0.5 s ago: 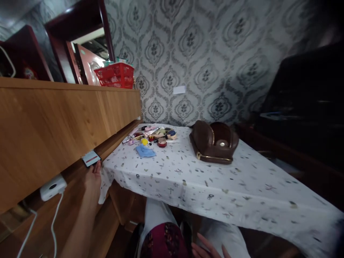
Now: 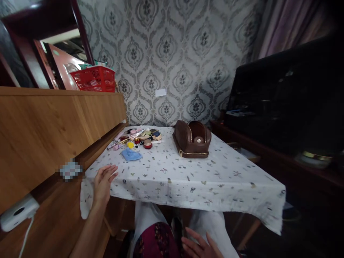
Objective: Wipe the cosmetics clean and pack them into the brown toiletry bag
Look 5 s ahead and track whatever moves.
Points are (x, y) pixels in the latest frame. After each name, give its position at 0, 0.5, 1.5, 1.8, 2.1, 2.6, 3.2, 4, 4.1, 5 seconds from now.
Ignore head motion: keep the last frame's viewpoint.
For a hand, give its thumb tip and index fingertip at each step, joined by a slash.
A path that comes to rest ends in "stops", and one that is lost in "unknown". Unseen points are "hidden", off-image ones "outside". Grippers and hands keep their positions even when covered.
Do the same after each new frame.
blue cleaning cloth: (131, 155) (137, 155) (152, 139) (153, 140) (153, 140) (147, 141) (153, 139) (149, 141) (149, 141) (148, 144)
red jar with rose-gold lid: (148, 145) (148, 145) (155, 145) (155, 147) (154, 147) (152, 146) (156, 144) (157, 142) (157, 141) (152, 143)
left hand: (111, 169)/(110, 168) (138, 155)/(135, 151) (152, 141)/(152, 139) (154, 142)/(154, 138) (154, 139)/(154, 137) (147, 139)/(147, 138) (157, 143)/(153, 136) (153, 138)/(151, 138) (153, 138)/(151, 139) (150, 137)/(150, 138)

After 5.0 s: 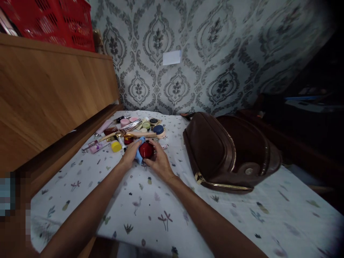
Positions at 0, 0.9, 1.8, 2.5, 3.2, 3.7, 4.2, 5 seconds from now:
blue cleaning cloth: (139, 152) (134, 148) (138, 153) (140, 154) (148, 153) (142, 156) (142, 156) (143, 161)
red jar with rose-gold lid: (147, 150) (142, 149) (147, 152) (150, 153) (154, 157) (153, 156) (153, 158) (152, 163)
left hand: (143, 140)/(144, 139) (137, 137)/(136, 140) (142, 139)/(144, 140) (147, 143)/(150, 140) (150, 148)/(154, 144) (146, 145)/(150, 145) (148, 146)/(150, 146) (154, 151)/(156, 151)
right hand: (144, 158)/(147, 139) (148, 147)/(148, 143) (146, 150)/(149, 142) (143, 156)/(154, 140) (148, 161)/(152, 150) (147, 161)/(155, 158) (151, 163)/(151, 148) (145, 168)/(152, 143)

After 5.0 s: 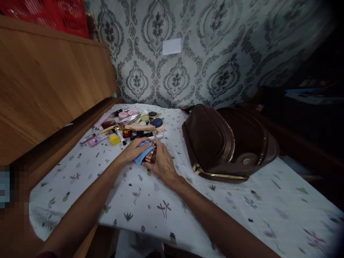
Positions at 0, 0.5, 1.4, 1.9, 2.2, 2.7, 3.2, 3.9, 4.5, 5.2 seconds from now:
blue cleaning cloth: (143, 153) (140, 153) (136, 152) (133, 156) (140, 154) (143, 158) (142, 156) (145, 157) (153, 148) (149, 161)
red jar with rose-gold lid: (151, 155) (150, 153) (147, 153) (144, 157) (149, 146) (155, 148) (155, 149) (154, 145) (160, 153) (155, 150)
left hand: (153, 143)/(156, 143) (150, 139)/(151, 139) (148, 139)/(148, 139) (147, 142)/(146, 142) (146, 135)/(148, 141) (149, 137)/(154, 144) (150, 140)/(151, 141) (152, 139)/(154, 138) (159, 146)/(160, 143) (151, 137)/(151, 141)
right hand: (144, 161)/(152, 136) (143, 159)/(151, 153) (145, 160)/(145, 145) (142, 165)/(141, 150) (149, 149)/(152, 142) (148, 153)/(155, 142) (149, 154)/(155, 140) (149, 153)/(154, 139) (150, 157)/(154, 145) (146, 157)/(155, 138)

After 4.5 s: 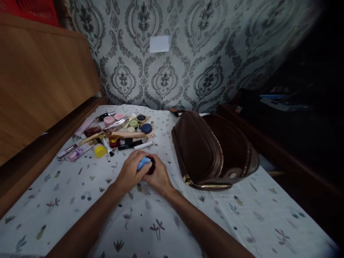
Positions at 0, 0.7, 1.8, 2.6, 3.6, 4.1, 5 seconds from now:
blue cleaning cloth: (143, 163) (139, 181) hidden hidden hidden hidden hidden
red jar with rose-gold lid: (150, 166) (142, 165) (257, 134) (200, 129) (189, 130) (184, 131) (212, 133)
brown toiletry bag: (213, 150) (213, 150) (212, 157) stops
left hand: (149, 161)/(150, 156) (140, 154)/(140, 156) (197, 130)/(207, 133) (183, 137)/(196, 134) (180, 140)/(196, 131) (179, 140)/(195, 131) (181, 142)/(199, 127)
right hand: (140, 171)/(144, 157) (135, 177)/(145, 153) (271, 135)/(254, 126) (197, 136)/(204, 125) (180, 133)/(189, 128) (179, 134)/(189, 127) (236, 134)/(226, 127)

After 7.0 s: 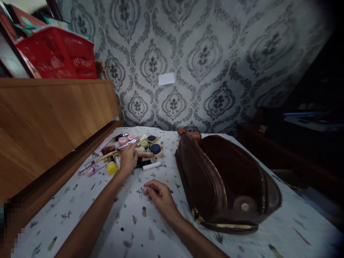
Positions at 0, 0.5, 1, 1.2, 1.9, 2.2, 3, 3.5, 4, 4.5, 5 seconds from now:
blue cleaning cloth: hidden (121, 151) (126, 147) (128, 146) (135, 141) (135, 147) (142, 174) hidden hidden hidden hidden
small green jar: (144, 143) (144, 143) (144, 143) (143, 143) (140, 140) (141, 148) (148, 172) stops
left hand: (134, 151)/(138, 147) (125, 140)/(120, 136) (137, 137)/(136, 134) (147, 143)/(146, 139) (140, 139)/(139, 136) (141, 147)/(140, 142) (148, 175)/(150, 166) (127, 141)/(127, 137) unknown

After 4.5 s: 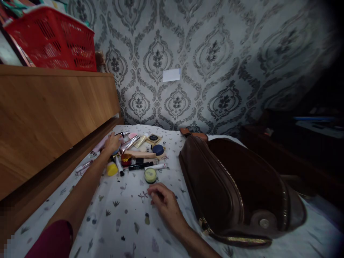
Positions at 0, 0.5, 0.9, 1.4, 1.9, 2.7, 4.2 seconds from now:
blue cleaning cloth: hidden hidden hidden (124, 160) (124, 163) (121, 169) (121, 178)
shiny silver-pink tube: (130, 143) (126, 137) (108, 140) (104, 147) stops
amber jar: (126, 160) (126, 160) (126, 160) (126, 160) (126, 160) (135, 162) (147, 187)
slim black cosmetic tube: (141, 166) (141, 166) (141, 166) (141, 166) (141, 166) (141, 166) (157, 180)
left hand: (123, 139)/(123, 137) (125, 143)/(125, 133) (112, 142)/(108, 138) (140, 152)/(133, 151) (138, 152)/(132, 150) (135, 163)/(133, 158) (133, 161)/(133, 162)
right hand: (152, 193)/(147, 194) (152, 193)/(147, 194) (151, 193)/(147, 194) (151, 194)/(146, 193) (150, 193)/(146, 192) (151, 193)/(147, 190) (159, 187)/(155, 182)

